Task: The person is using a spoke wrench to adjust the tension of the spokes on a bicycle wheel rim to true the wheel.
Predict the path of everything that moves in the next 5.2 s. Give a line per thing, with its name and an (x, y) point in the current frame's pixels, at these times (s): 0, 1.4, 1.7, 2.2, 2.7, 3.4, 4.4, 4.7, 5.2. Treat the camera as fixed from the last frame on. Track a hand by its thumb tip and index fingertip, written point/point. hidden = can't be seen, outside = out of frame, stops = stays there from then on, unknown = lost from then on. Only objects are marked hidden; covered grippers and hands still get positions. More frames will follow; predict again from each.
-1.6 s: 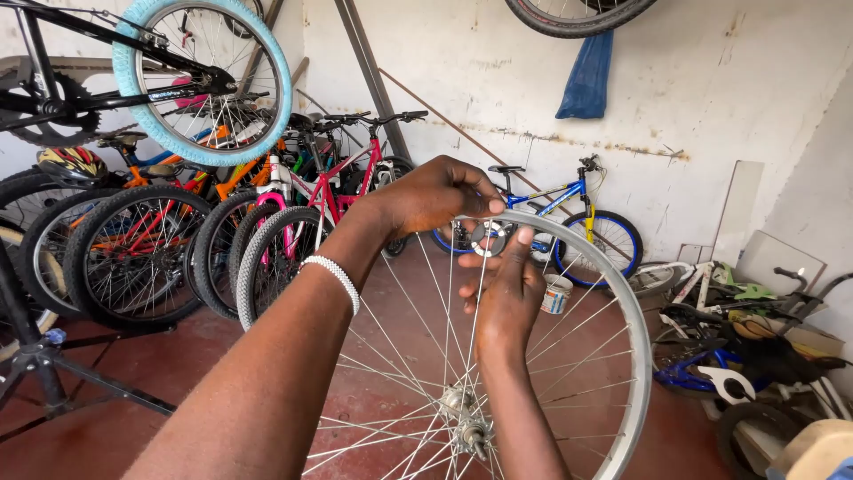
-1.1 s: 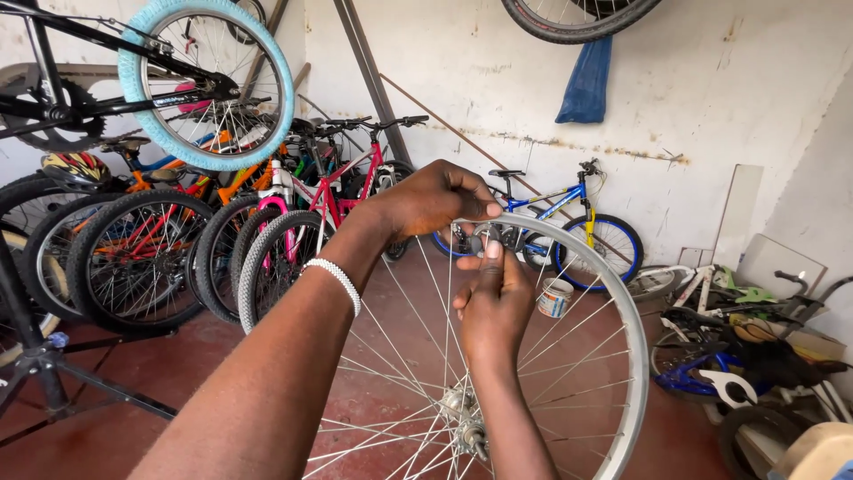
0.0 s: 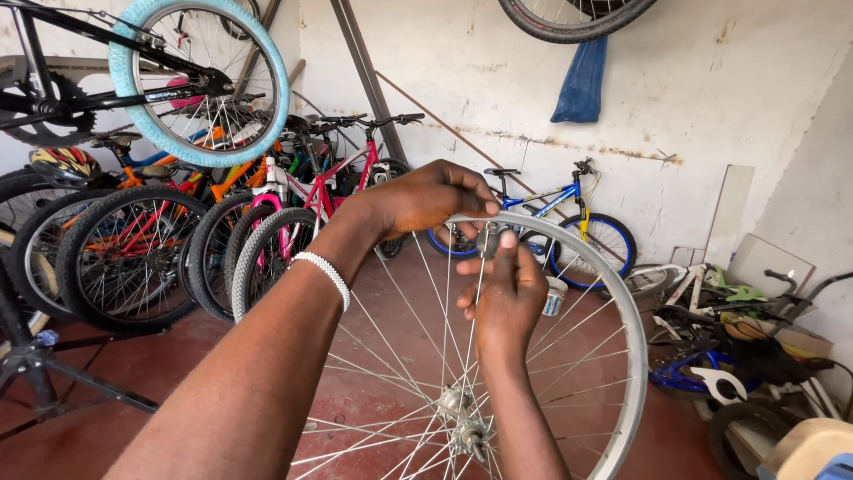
silver spoked bicycle wheel without tire: (460, 417) (456, 398) (454, 404) (453, 403) (455, 406) (458, 409) stops
small round metal spoke wrench: (490, 237) (505, 233) (487, 234) (483, 237) (477, 232) (487, 248) (496, 250) (502, 252) (494, 243)
left hand: (490, 209)/(499, 216) (495, 207)/(502, 213) (490, 207)/(499, 211) (493, 209)/(504, 207) (486, 211)/(499, 209) (501, 228)/(499, 195) (508, 238)/(497, 219) (507, 230)/(492, 214) (501, 222)/(496, 217)
right hand: (516, 238)/(488, 248) (503, 243)/(503, 238) (490, 244)/(472, 242) (487, 252)/(480, 240) (476, 243)/(489, 231) (511, 239)/(484, 257) (508, 244)/(489, 259) (498, 241)/(496, 244) (509, 237)/(471, 247)

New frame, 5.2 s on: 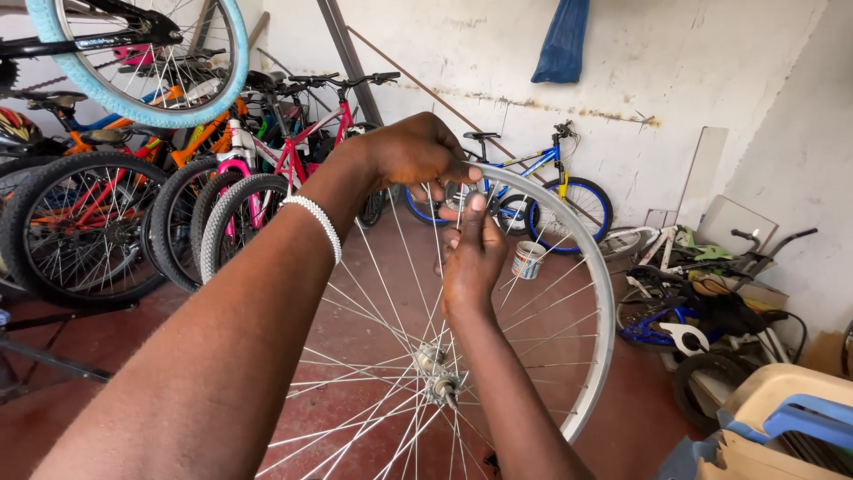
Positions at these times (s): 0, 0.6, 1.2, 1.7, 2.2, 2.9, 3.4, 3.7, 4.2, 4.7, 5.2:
small round metal spoke wrench: (465, 201) (458, 195) (465, 200) (460, 198) (457, 198) (449, 197) (451, 194) (453, 192) (451, 194) (443, 191) (451, 194)
left hand: (473, 177)/(467, 173) (474, 183)/(463, 170) (474, 193)/(458, 174) (465, 180)/(459, 167) (455, 171)/(460, 168) (463, 157)/(475, 162) (460, 159)/(467, 165) (457, 154)/(467, 160) (456, 159)/(466, 165) stops
right hand: (481, 194)/(441, 206) (459, 199)/(454, 207) (477, 198)/(450, 221) (455, 215)/(449, 234) (464, 213)/(437, 220) (452, 199)/(443, 197) (454, 194)/(458, 190) (447, 206)/(444, 206) (469, 190)/(449, 195) (443, 200)/(452, 193) (453, 204)/(453, 197)

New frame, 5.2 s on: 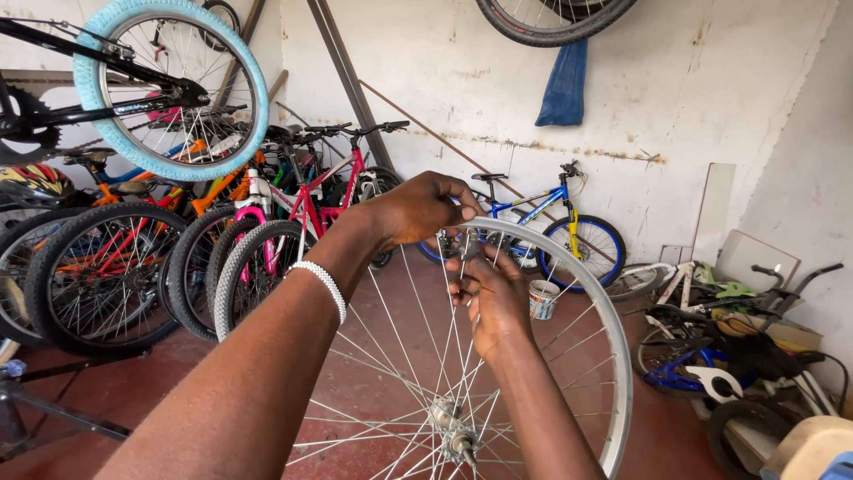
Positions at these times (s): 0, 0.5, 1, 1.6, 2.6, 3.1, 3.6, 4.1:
small round metal spoke wrench: (468, 245) (469, 245) (469, 248) (468, 246) (474, 242) (469, 243) (466, 242) (448, 240)
right hand: (469, 255)/(469, 248) (481, 239)/(481, 250) (478, 244)/(464, 252) (454, 256)/(478, 249) (471, 244)/(459, 246) (454, 253)/(500, 240) (472, 245)/(482, 243) (450, 257)/(457, 252)

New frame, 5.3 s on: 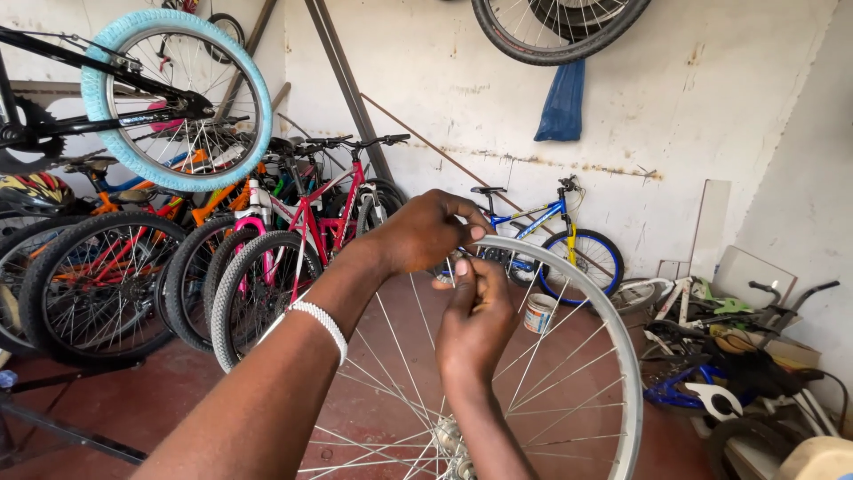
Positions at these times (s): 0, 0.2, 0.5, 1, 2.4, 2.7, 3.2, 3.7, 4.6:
silver spoked bicycle wheel without tire: (454, 448) (458, 450) (462, 452) (455, 448) (453, 468) (445, 473) outside (476, 478) outside
small round metal spoke wrench: (457, 264) (464, 265) (458, 264) (500, 257) (488, 259) (471, 256) (509, 272) stops
left hand: (477, 230)/(488, 233) (473, 226)/(473, 230) (471, 226)/(461, 236) (518, 228)/(501, 234) (473, 236)/(481, 233) (452, 232)/(465, 229) (492, 244)/(501, 244) (498, 246)/(507, 244) (504, 245)/(503, 237)
right hand: (467, 262)/(461, 264) (445, 268)/(480, 257) (443, 278)/(479, 258) (491, 267)/(505, 257) (500, 259)/(481, 289) (477, 263)/(491, 259) (518, 283)/(517, 273) (526, 281)/(511, 277) (524, 274)/(495, 284)

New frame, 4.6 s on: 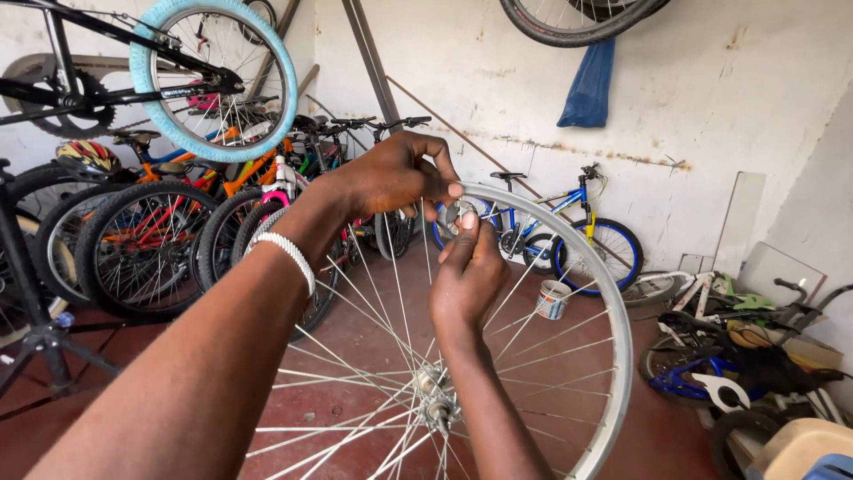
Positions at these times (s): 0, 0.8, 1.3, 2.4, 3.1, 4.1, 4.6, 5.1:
silver spoked bicycle wheel without tire: (436, 393) (453, 401) (441, 401) (438, 403) (436, 400) (440, 407) stops
small round metal spoke wrench: (460, 216) (482, 208) (452, 211) (461, 213) (456, 214) (461, 206) (470, 208) (468, 208)
left hand: (455, 192)/(457, 187) (477, 182)/(477, 184) (455, 185)/(463, 184) (468, 184)/(466, 180) (467, 181)/(470, 180) (466, 182)/(470, 179) (483, 187)/(485, 183) (470, 178)/(476, 180)
right hand: (474, 219)/(453, 231) (482, 221)/(480, 205) (455, 218)/(466, 206) (471, 211)/(467, 220) (462, 226)/(467, 200) (472, 216)/(446, 235) (435, 217)/(485, 212) (480, 203)/(478, 206)

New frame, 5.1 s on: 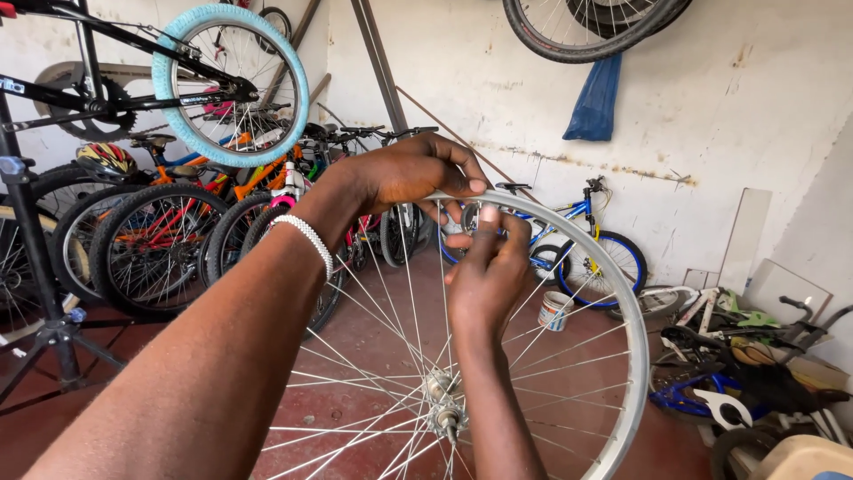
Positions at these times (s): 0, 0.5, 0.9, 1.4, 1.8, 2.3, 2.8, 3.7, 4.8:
small round metal spoke wrench: (478, 219) (487, 229) (488, 221) (508, 222) (504, 220) (500, 220) (497, 229) (455, 215) (441, 220)
left hand: (482, 191)/(487, 194) (488, 192)/(496, 195) (489, 191)/(497, 195) (506, 190)/(518, 195) (499, 192)/(510, 194) (499, 192)/(505, 192) (502, 203)/(505, 193) (494, 188)/(505, 196) (445, 171)/(429, 190)
right hand: (489, 215)/(487, 218) (501, 228)/(503, 225) (484, 221)/(481, 236) (494, 222)/(504, 228) (486, 219)/(501, 231) (484, 218)/(501, 227) (482, 223)/(527, 215) (446, 227)/(452, 221) (447, 223)/(435, 238)

